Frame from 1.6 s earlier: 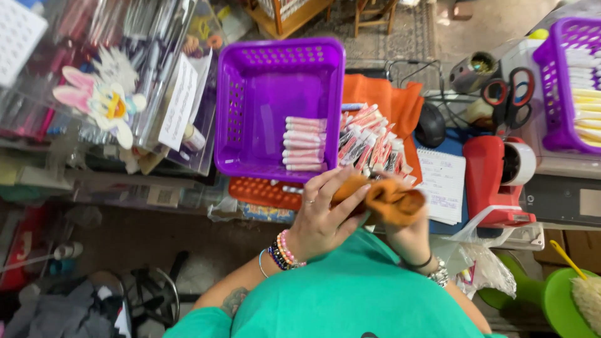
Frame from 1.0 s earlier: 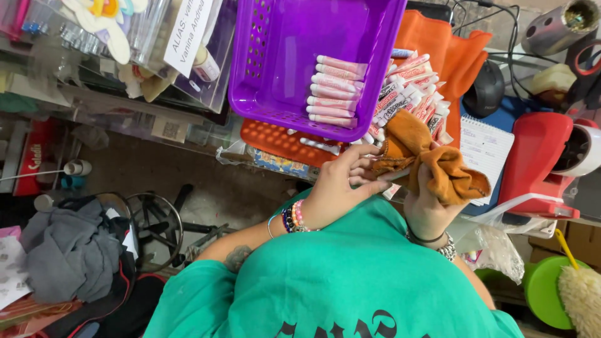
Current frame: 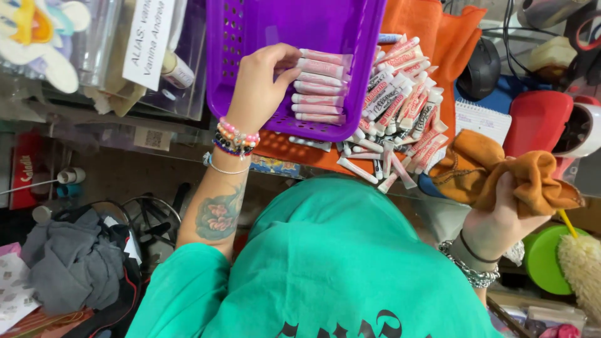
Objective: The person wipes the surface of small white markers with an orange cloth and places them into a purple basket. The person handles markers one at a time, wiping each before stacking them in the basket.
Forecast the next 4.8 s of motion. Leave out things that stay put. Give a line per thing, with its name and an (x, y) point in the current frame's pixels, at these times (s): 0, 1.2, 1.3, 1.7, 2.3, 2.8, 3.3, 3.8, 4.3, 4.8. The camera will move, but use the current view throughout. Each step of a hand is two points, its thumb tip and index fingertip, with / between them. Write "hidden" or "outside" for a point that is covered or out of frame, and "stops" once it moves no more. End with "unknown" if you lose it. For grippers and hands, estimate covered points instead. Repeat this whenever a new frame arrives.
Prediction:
orange cloth: (507, 178) (462, 182) (457, 180) (445, 170) (408, 169) (418, 162) (489, 165) (480, 163) (455, 147) (441, 147)
white marker with black lettering: hidden hidden hidden (337, 158) (382, 171) (388, 182) (357, 117) (324, 52) stops
left hand: (299, 69)/(302, 55) (335, 159)/(345, 152) (337, 155)/(349, 151) (333, 174)/(341, 166) (357, 189)/(361, 183) (374, 202)/(381, 194) (323, 140)/(323, 126) (298, 46)/(302, 35) (395, 80)/(393, 87) (402, 53)/(402, 66)
right hand: (508, 177)/(555, 170) (464, 187)/(500, 175) (456, 185)/(498, 173) (464, 174)/(475, 159) (389, 190)/(398, 166) (398, 165)/(427, 142) (483, 161)/(539, 146) (474, 161)/(518, 152) (435, 169)/(460, 146) (418, 181)/(439, 166)

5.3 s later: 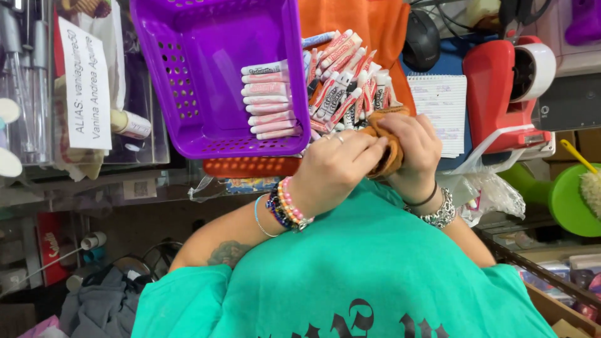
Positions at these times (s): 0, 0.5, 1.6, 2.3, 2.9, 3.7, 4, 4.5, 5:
orange cloth: (387, 141) (372, 154) (410, 163) (401, 155) (384, 162) (366, 154) (385, 131) (395, 147) (399, 152)
white marker with pale red label: hidden hidden hidden hidden hidden (308, 157) (342, 153) (339, 159) (348, 155)
left hand: (377, 148)/(385, 144) (361, 163)/(374, 122) (339, 142)/(357, 132) (229, 59)/(225, 47) (250, 155)/(241, 150) (293, 172)/(288, 164) (324, 161)/(323, 156) (306, 168)/(307, 162) (306, 179)/(305, 160)
right hand: (365, 140)/(378, 122) (363, 158)/(362, 139) (389, 136)/(405, 119) (383, 153)/(414, 131) (374, 155)/(384, 138) (342, 159)/(356, 133) (358, 140)/(381, 109) (386, 148)/(389, 125) (378, 149)/(374, 136)

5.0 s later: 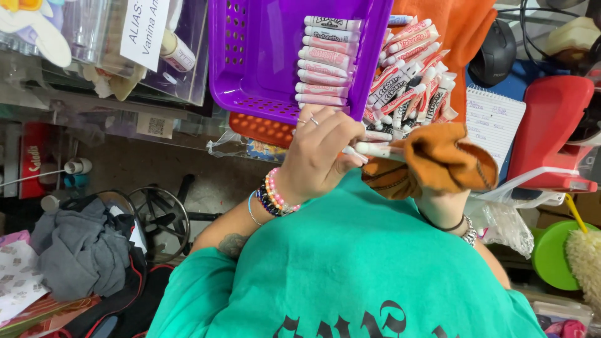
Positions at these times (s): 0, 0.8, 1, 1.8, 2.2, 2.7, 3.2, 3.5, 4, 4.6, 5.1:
orange cloth: (434, 161) (427, 160) (420, 162) (432, 162) (394, 202) (433, 182) (432, 187) (430, 159) (434, 150) (480, 150) (459, 156)
white marker with pale red label: (379, 149) (394, 162) (405, 172) (391, 168) (372, 171) (379, 159) (378, 163) (381, 162) (330, 102) (325, 115) (315, 113)
small white marker cap: (353, 153) (360, 156) (370, 171) (363, 170) hidden hidden hidden hidden hidden hidden hidden
left hand: (366, 162)/(362, 142) (358, 138)/(363, 161) (365, 158)/(370, 178) (367, 171)/(370, 173) (356, 148)/(348, 161) (357, 160)/(356, 159) (363, 162)/(359, 166) (369, 167)/(364, 157) (308, 107)/(308, 105) (330, 112)/(324, 102) (406, 96)/(403, 91)
right hand: (413, 152)/(412, 138) (406, 164)/(403, 150) (414, 169)/(398, 161) (362, 139)/(364, 138) (397, 194)/(414, 196) (412, 174)/(424, 151) (407, 198)/(416, 185) (407, 167)/(413, 149) (427, 150)/(431, 127) (491, 155)/(493, 131) (462, 183)/(471, 152)

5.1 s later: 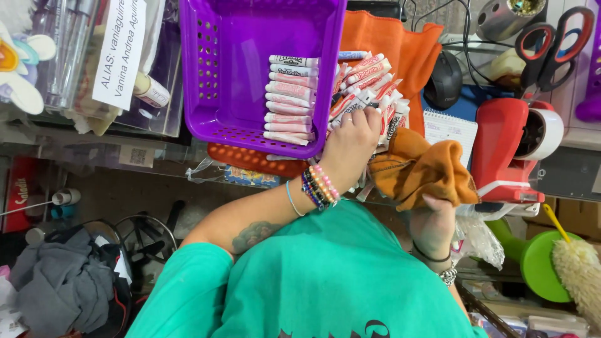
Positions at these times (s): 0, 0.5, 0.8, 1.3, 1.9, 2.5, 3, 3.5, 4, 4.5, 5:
orange cloth: (423, 172) (419, 161) (426, 145) (452, 156) (459, 173) (468, 142) (454, 143) (422, 141) (412, 158) (372, 186) (404, 181)
small white marker with red label: hidden (382, 113) (378, 193) (398, 175) (274, 106) (239, 124) stops
small white marker with red label: hidden hidden hidden hidden hidden hidden hidden hidden hidden (323, 121) (285, 118)
left hand: (368, 119)/(365, 114) (404, 156)/(419, 130) (393, 168)/(407, 148) (392, 192)/(385, 167) (248, 116)/(250, 114) (285, 108)/(296, 83) (393, 105)/(392, 104) (405, 127)/(414, 131) (393, 156)/(402, 155) (317, 119)/(309, 115) (246, 107)/(250, 116)
right hand: (428, 196)/(433, 167) (385, 180)/(398, 149) (391, 157)/(421, 131) (447, 144)/(483, 143) (447, 151)/(486, 156) (488, 143)/(493, 112) (486, 156)/(475, 127) (402, 167)/(438, 125) (388, 153)/(398, 135) (381, 175)/(389, 175) (366, 155)/(403, 172)

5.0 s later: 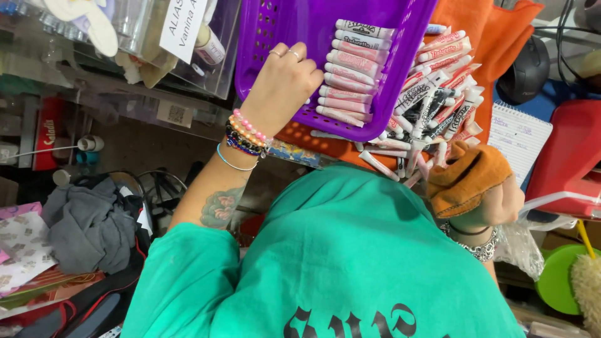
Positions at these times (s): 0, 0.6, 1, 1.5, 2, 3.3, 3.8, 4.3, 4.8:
orange cloth: (467, 178) (560, 165) (561, 165) (560, 174) (498, 148) (484, 160) (543, 180) (540, 195) (537, 200)
small white marker with red label: (356, 93) (312, 86) (291, 83) stops
left hand: (304, 74)/(306, 85) (323, 67)/(326, 65) (441, 157)/(456, 158) (481, 115)/(484, 122) (507, 123)/(512, 127) (267, 57)/(269, 44) (305, 90)/(309, 75) (448, 188)/(451, 182) (474, 154)/(488, 144)
right hand: (428, 144)/(467, 167) (545, 165)/(595, 160) (544, 180)/(577, 169) (526, 198)/(577, 183) (465, 155)/(494, 143) (492, 158)/(505, 145) (551, 180)/(580, 167) (546, 200)/(572, 188) (548, 208)/(572, 196)

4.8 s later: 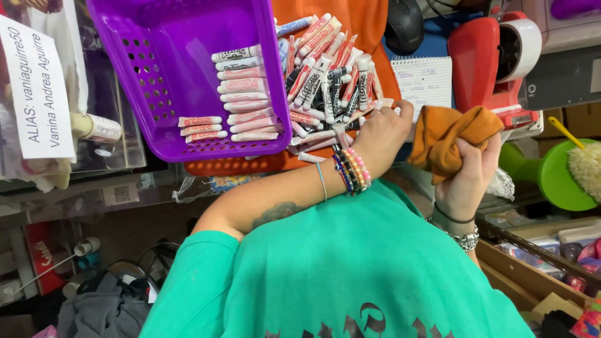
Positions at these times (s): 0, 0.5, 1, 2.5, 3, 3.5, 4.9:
orange cloth: (453, 139) (434, 126) (407, 121) (352, 126) (383, 131) (360, 141) (353, 173)
purple plastic basket: (193, 68) (193, 68) (193, 68) (193, 68) (193, 68) (243, 84) (256, 66)
small white marker with red label: hidden hidden hidden (345, 134) (169, 123) (209, 125) (202, 112)
left hand: (393, 119)/(398, 105) (392, 112)/(398, 99) (388, 124)/(405, 93) (337, 155)/(340, 139) (177, 124)/(155, 113) (199, 131)/(197, 130) (219, 149)/(222, 138)
right hand: (464, 142)/(478, 123) (444, 124)/(463, 104) (406, 135)/(414, 98) (359, 126)/(359, 108) (384, 119)/(388, 110) (362, 136)/(364, 125) (351, 155)/(337, 143)

